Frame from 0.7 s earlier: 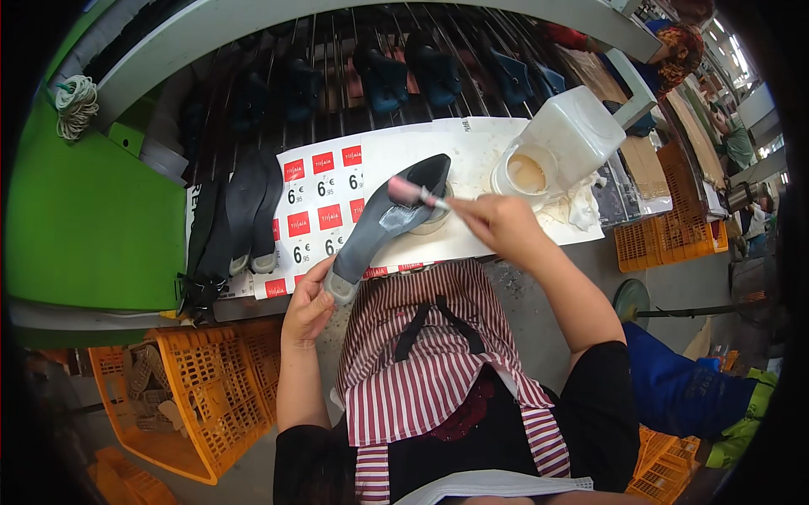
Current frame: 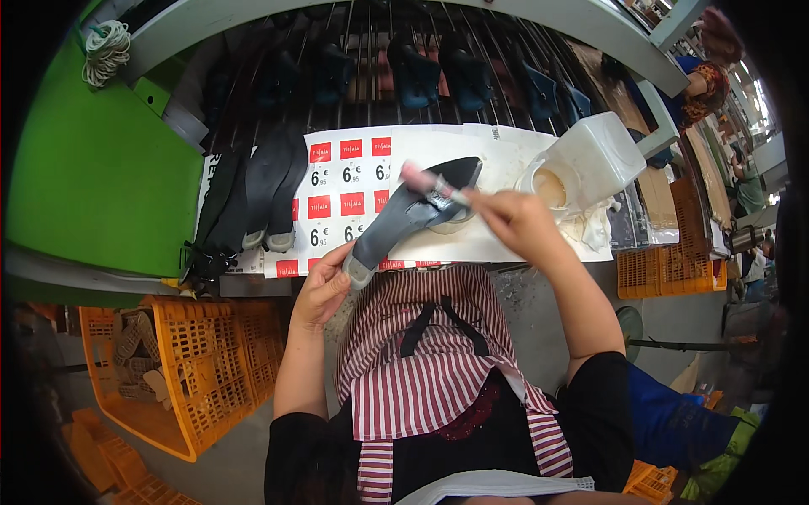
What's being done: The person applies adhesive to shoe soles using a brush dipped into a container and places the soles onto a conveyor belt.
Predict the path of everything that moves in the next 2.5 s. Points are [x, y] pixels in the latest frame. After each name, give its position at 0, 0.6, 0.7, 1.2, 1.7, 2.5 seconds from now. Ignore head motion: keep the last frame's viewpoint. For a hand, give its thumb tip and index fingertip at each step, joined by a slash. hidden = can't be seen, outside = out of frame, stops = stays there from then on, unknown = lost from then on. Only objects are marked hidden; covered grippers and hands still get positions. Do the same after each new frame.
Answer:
black shoe sole with grey heel: [408, 213] [409, 215] [409, 215] [416, 213] [418, 215] [427, 216]
glue brush with pink head: [449, 191] [437, 201] [445, 179] [418, 240] [426, 266] [456, 277]
right hand: [483, 209]/[471, 193] [472, 219]/[456, 202] [475, 207]/[462, 190] [463, 252]/[445, 236] [470, 273]/[452, 257] [497, 286]/[483, 271]

